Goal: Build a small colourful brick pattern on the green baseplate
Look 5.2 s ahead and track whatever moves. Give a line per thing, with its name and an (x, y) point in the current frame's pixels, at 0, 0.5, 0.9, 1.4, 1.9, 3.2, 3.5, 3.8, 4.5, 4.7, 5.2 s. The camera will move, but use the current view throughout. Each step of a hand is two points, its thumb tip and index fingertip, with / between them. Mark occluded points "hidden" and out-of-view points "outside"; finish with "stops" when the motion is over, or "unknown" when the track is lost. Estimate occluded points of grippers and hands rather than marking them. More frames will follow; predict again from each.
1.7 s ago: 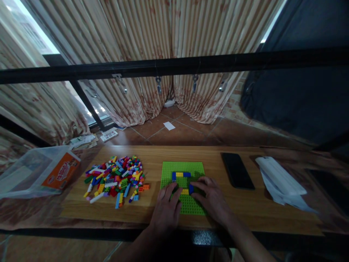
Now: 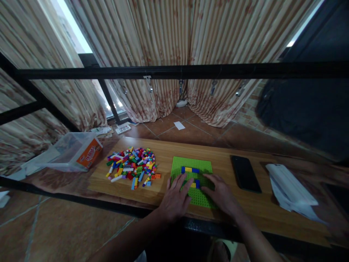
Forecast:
small orange brick: (153, 177) (153, 177) (153, 177) (153, 177) (153, 177) (199, 177) (202, 174) (199, 175) stops
left hand: (188, 198)/(193, 180) (175, 200)/(176, 180) (182, 200)/(182, 177) (182, 202)/(183, 178) (152, 180)/(153, 167) (200, 177)/(197, 173) (194, 173)/(194, 169) (188, 178)/(191, 167) (193, 180)/(196, 168) (194, 181)/(196, 168) (195, 183)/(200, 177)
right hand: (204, 186)/(203, 175) (207, 182)/(203, 182) (201, 185)/(198, 182) (199, 186)/(197, 182) (202, 185)/(200, 181) (200, 181)/(196, 176) (204, 177)/(201, 175) (201, 177)/(198, 177) (203, 172)/(200, 172) (202, 173)/(200, 175) (201, 173)/(199, 176)

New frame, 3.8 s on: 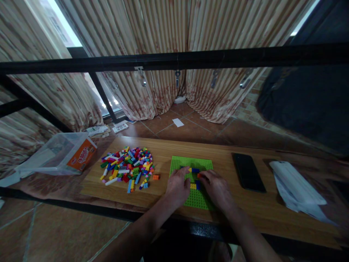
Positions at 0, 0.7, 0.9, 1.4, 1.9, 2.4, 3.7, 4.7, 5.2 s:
left hand: (187, 180)/(190, 168) (192, 182)/(195, 168) (194, 182)/(196, 168) (195, 184)/(200, 178) (196, 183)/(200, 180) (192, 183)/(197, 177) (192, 168)/(193, 169) (144, 193)/(149, 187) (139, 197)/(143, 188)
right hand: (201, 177)/(198, 178) (203, 172)/(200, 172) (202, 173)/(200, 175) (201, 173)/(199, 176) (200, 172)/(199, 176) (203, 171)/(200, 172) (198, 168)/(196, 171) (208, 171)/(205, 171) (201, 176)/(200, 175)

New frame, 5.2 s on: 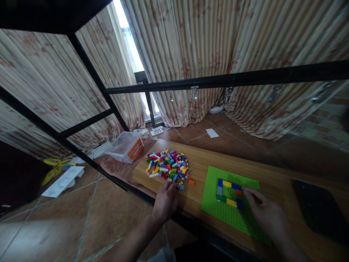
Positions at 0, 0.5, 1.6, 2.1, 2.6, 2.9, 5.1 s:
small light blue brick: (182, 187) (190, 185) (239, 193) (239, 195) (239, 195) stops
left hand: (176, 193)/(180, 186) (190, 187)/(194, 186) (237, 195)/(243, 197) (235, 191)/(239, 188) (237, 192)/(241, 192) (237, 192)/(241, 191) (230, 190)/(229, 195)
right hand: (245, 193)/(242, 191) (259, 189)/(253, 187) (258, 191)/(250, 190) (244, 192)/(242, 200) stops

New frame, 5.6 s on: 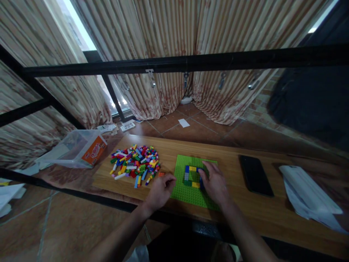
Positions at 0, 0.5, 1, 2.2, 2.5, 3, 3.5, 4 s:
green brick: hidden hidden hidden hidden hidden (152, 212) (174, 234) (214, 227)
left hand: (175, 182)/(178, 184) (171, 192)/(176, 194) (156, 206)/(161, 207) (110, 169)/(111, 161) (110, 164)/(113, 162) (146, 215)/(153, 214) (171, 232)/(173, 246) (170, 192)/(173, 193)
right hand: (200, 170)/(201, 163) (181, 184)/(187, 167) (183, 185)/(188, 168) (188, 188)/(191, 171) (186, 186)/(190, 171) (166, 223)/(172, 206) (171, 242)/(173, 222) (209, 230)/(216, 220)

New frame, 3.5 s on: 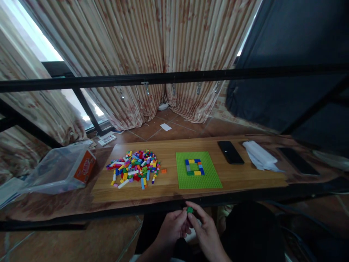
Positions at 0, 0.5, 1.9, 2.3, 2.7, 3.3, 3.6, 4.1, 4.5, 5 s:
green brick: (190, 210) (216, 194) (196, 164) (194, 167) (193, 167) (193, 168) (193, 168) (193, 169) (193, 167) (195, 165)
left hand: (188, 209)/(191, 222) (176, 181)/(179, 182) (173, 178)/(177, 179) stops
right hand: (191, 214)/(186, 203) (214, 196)/(216, 190) (192, 165)/(199, 162) (198, 166)/(196, 162) (197, 167)/(196, 165) (197, 167)/(196, 167) (197, 169)/(196, 169) (196, 169)/(194, 168) (198, 166)/(195, 163) (197, 162)/(197, 159)

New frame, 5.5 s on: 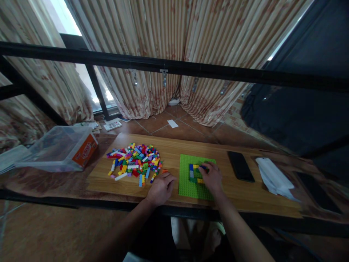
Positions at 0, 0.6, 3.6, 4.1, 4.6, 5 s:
pale grey-blue brick: hidden hidden hidden (186, 217) (197, 217) (216, 186)
left hand: (173, 181)/(177, 184) (173, 182)/(177, 183) (133, 165)/(127, 159) (183, 213)/(185, 215) (195, 215)/(194, 220) (189, 200)/(191, 188)

